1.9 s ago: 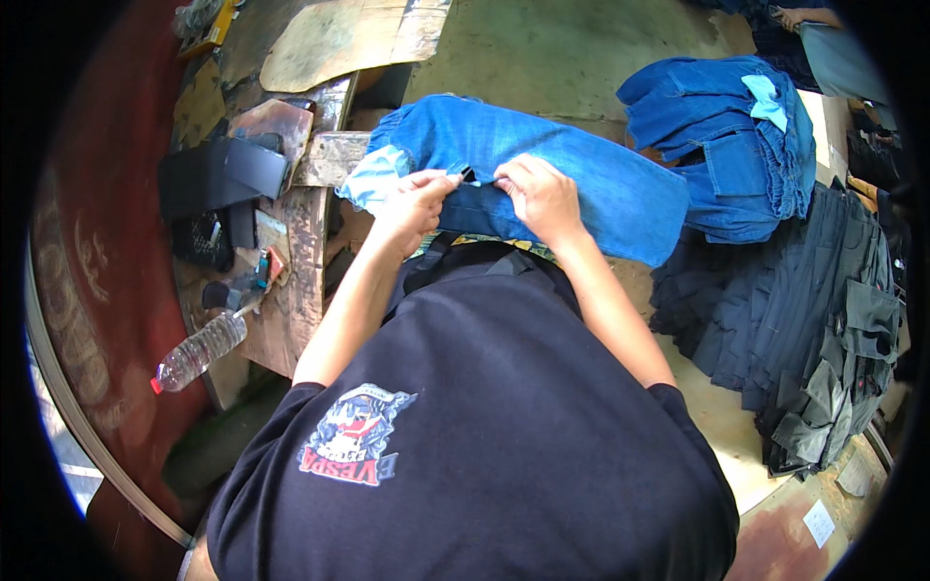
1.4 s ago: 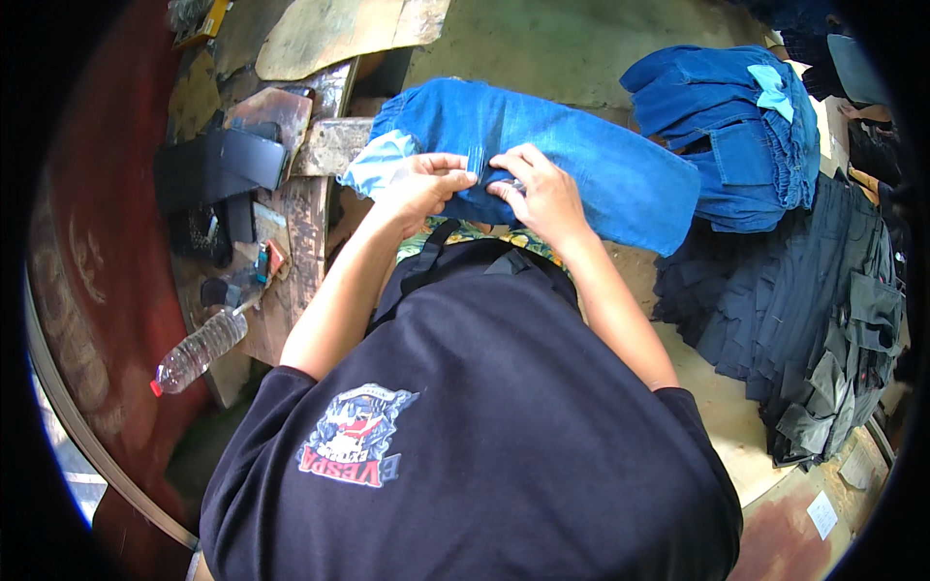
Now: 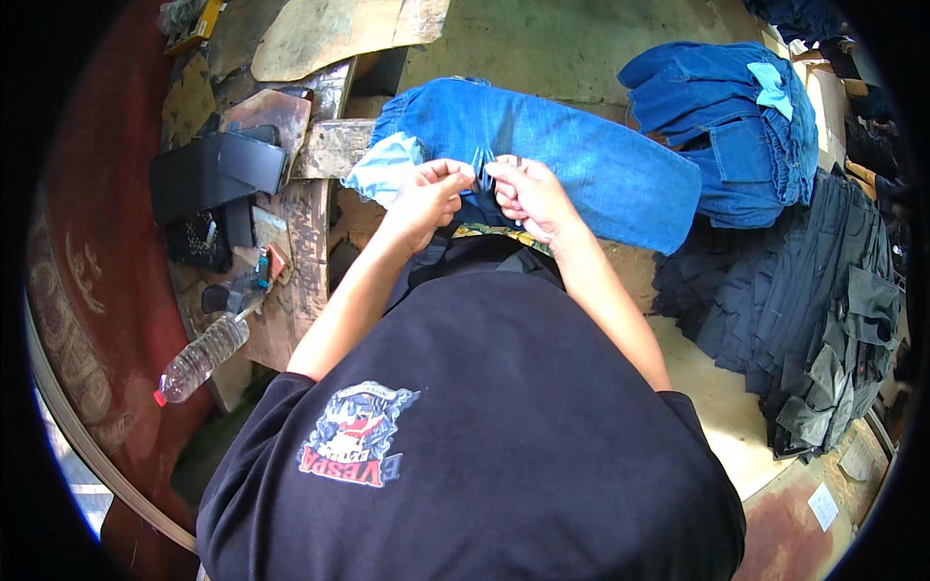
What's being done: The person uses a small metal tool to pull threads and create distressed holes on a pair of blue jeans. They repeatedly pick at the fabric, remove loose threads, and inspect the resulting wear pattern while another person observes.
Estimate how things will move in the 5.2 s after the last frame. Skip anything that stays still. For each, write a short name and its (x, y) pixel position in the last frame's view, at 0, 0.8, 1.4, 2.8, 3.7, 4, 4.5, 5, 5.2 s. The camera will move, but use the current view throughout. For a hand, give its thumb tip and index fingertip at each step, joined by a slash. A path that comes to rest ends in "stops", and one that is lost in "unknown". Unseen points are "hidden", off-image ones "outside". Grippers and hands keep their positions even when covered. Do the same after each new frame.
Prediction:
small metal tool: (519, 164) (525, 168) (515, 165) (518, 190) (522, 175) stops
right hand: (490, 166)/(494, 176) (492, 167)/(494, 176) (480, 168)/(490, 180) (487, 188)/(488, 192) (488, 170)/(486, 179) (496, 168)/(496, 177) stops

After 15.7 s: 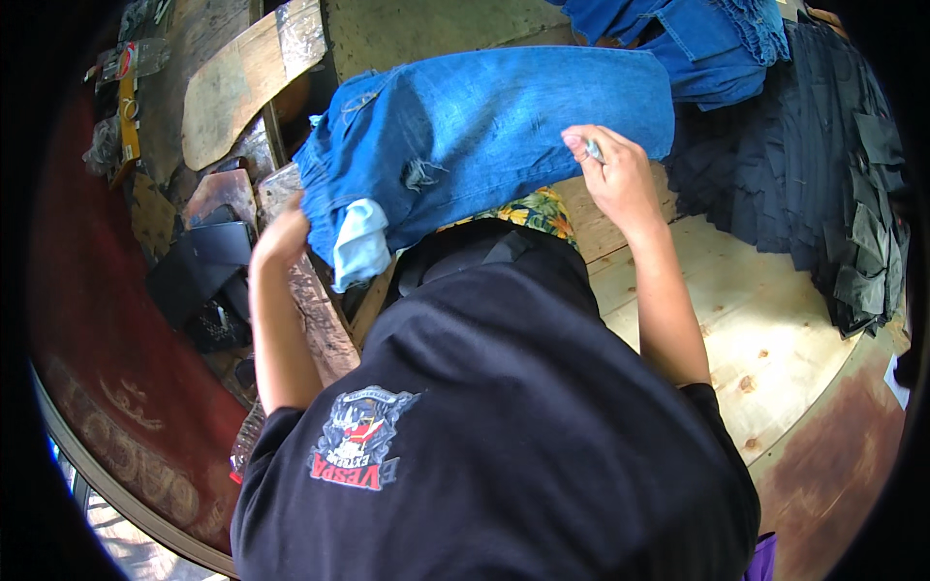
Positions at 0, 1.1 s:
right hand: (564, 139)/(570, 137) (421, 176)/(413, 147)

